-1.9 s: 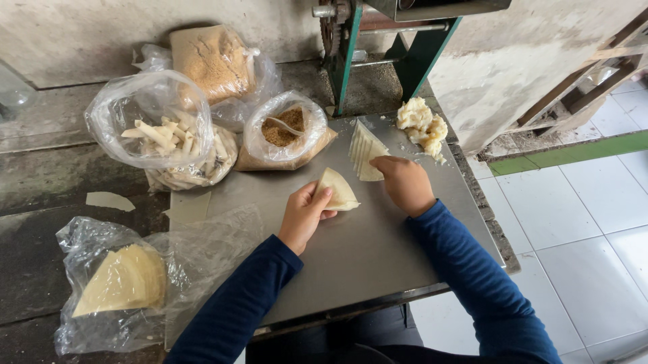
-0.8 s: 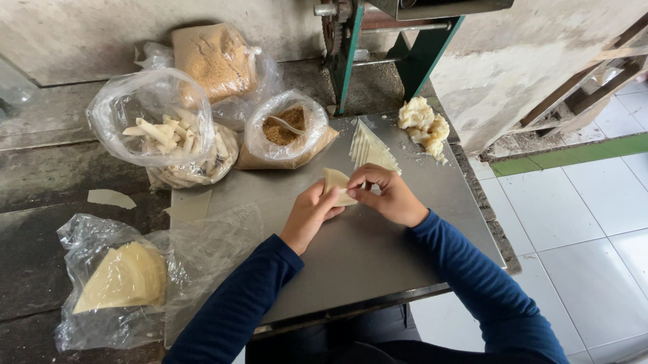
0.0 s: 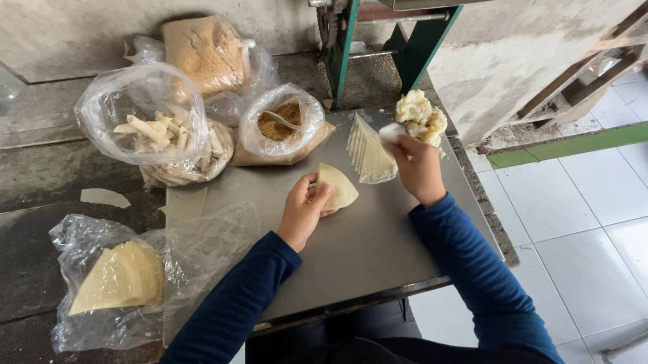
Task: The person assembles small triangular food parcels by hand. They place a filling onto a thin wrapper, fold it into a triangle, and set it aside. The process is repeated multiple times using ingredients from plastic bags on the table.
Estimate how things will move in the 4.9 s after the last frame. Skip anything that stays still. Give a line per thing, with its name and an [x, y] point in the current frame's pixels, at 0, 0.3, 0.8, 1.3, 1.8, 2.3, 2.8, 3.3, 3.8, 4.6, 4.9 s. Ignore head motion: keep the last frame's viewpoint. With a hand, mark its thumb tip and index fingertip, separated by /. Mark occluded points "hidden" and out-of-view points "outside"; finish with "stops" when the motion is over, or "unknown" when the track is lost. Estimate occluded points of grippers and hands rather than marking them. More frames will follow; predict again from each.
stack of triangular wrappers: [337, 189] [338, 188] [339, 188] [339, 187] [340, 184] [340, 187] [341, 189] [341, 189] [341, 189] [341, 190] [348, 197]
thin triangular wrapper: [393, 134] [372, 165] [375, 163] [379, 161] [379, 161] [379, 161] [379, 161] hidden hidden hidden hidden
thin triangular wrapper: hidden hidden hidden hidden [346, 188] [347, 183] [408, 131] [377, 170] [378, 169] stops
left hand: [328, 185]/[326, 177] [330, 186]/[329, 176] [329, 186]/[329, 176] [327, 183]/[331, 176] [339, 192]/[340, 176] [348, 200]/[341, 178] [333, 190]/[333, 179] [333, 188]/[334, 177] [334, 188]/[335, 177] [336, 190]/[334, 180] [341, 195]/[341, 182]
right hand: [391, 148]/[384, 142] [381, 173]/[375, 169] [382, 178]/[376, 176] [368, 190]/[366, 173] [357, 193]/[354, 188] [355, 190]/[352, 186] [410, 137]/[410, 135] [385, 183]/[379, 181] [382, 192]/[378, 186] [360, 202]/[363, 181] [353, 188]/[355, 181]

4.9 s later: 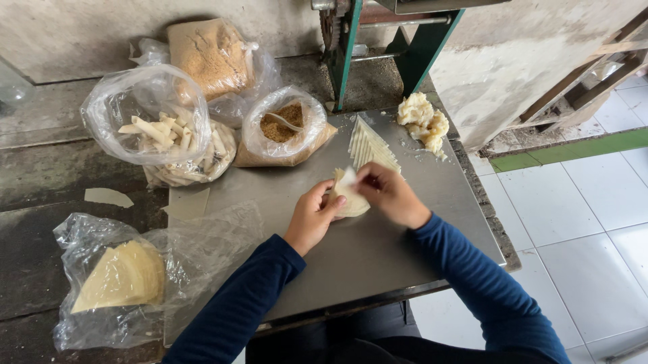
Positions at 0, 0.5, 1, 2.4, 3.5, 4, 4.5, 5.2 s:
thin triangular wrapper: [347, 180] [382, 170] [380, 181] [385, 168] hidden hidden hidden hidden
left hand: [343, 197]/[342, 184] [341, 194]/[339, 181] [339, 194]/[338, 181] [352, 210]/[350, 179] [344, 196]/[344, 182] [343, 195]/[343, 181] [344, 193]/[346, 180] [355, 211]/[351, 180]
right hand: [355, 190]/[357, 183] [391, 163]/[392, 153] [389, 184]/[384, 178] [362, 206]/[359, 201] [392, 193]/[387, 189] [389, 200]/[385, 195] [376, 213]/[375, 194] [362, 207]/[359, 202]

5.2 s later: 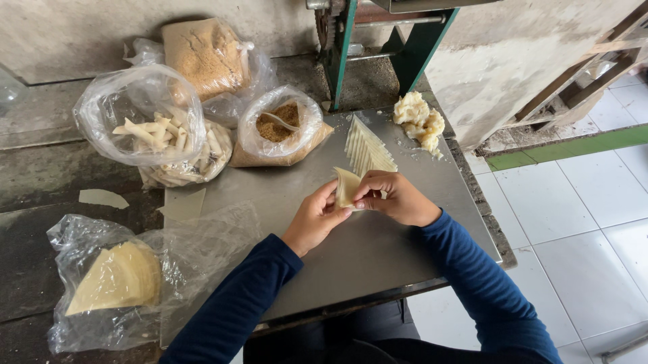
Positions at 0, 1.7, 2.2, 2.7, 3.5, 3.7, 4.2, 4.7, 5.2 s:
stack of triangular wrappers: [345, 188] [343, 187] [343, 188] [342, 190] [343, 190] [343, 190] [343, 191] [345, 192] [353, 199]
thin triangular wrapper: hidden [513, 137] [486, 179] [385, 194] [387, 192] [388, 191] [388, 190] [389, 190] hidden
left hand: [351, 210]/[348, 178] [338, 194]/[336, 178] [334, 193]/[336, 181] [335, 194]/[336, 183] [337, 194]/[338, 184] [337, 195]/[338, 184] [337, 195]/[339, 184] [337, 197]/[340, 183] [351, 217]/[355, 189]
right hand: [358, 206]/[355, 200] [498, 174]/[497, 171] [510, 187]/[504, 185] [400, 203]/[386, 188] [402, 216]/[386, 199] [399, 216]/[386, 201] [393, 216]/[387, 204] [378, 223]/[380, 202] [361, 225]/[362, 206]

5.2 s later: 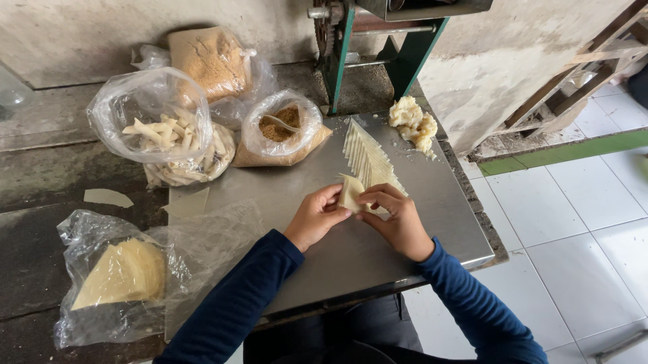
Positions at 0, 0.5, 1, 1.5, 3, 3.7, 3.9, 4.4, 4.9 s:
thin triangular wrapper: [355, 197] [384, 181] [383, 191] [384, 188] hidden hidden hidden hidden hidden
thin triangular wrapper: hidden hidden hidden hidden hidden hidden hidden [359, 199] [382, 184]
left hand: [349, 212]/[352, 185] [346, 209]/[351, 188] [341, 201]/[342, 180] [346, 204]/[346, 182] [339, 195]/[344, 185] [342, 196]/[345, 184] [347, 206]/[350, 184] [353, 213]/[356, 188] [345, 204]/[351, 187]
right hand: [358, 218]/[359, 199] [402, 173]/[397, 167] [400, 210]/[385, 195] [371, 219]/[374, 196] [406, 188]/[397, 180] [399, 213]/[389, 204] [394, 217]/[386, 204] [363, 214]/[366, 200] [401, 183]/[395, 176]

